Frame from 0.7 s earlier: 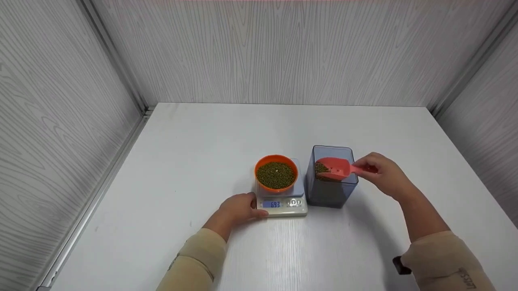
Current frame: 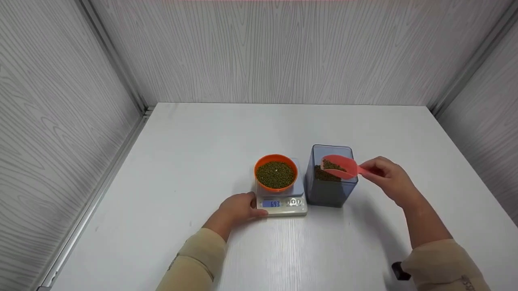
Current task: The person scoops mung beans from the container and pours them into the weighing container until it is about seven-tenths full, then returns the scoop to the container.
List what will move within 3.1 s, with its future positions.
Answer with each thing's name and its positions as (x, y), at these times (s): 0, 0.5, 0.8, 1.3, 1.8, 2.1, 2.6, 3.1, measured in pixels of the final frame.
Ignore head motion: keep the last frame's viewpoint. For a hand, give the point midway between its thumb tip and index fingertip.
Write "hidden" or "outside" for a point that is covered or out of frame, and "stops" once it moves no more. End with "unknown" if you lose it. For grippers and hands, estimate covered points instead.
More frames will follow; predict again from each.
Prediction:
red plastic scoop: (344, 167) (337, 162) (320, 161) (306, 161) (296, 161) (298, 159) (314, 150) hidden
right hand: (356, 167) (348, 160) (332, 158) (316, 158) (306, 156) (307, 155) (326, 148) unknown

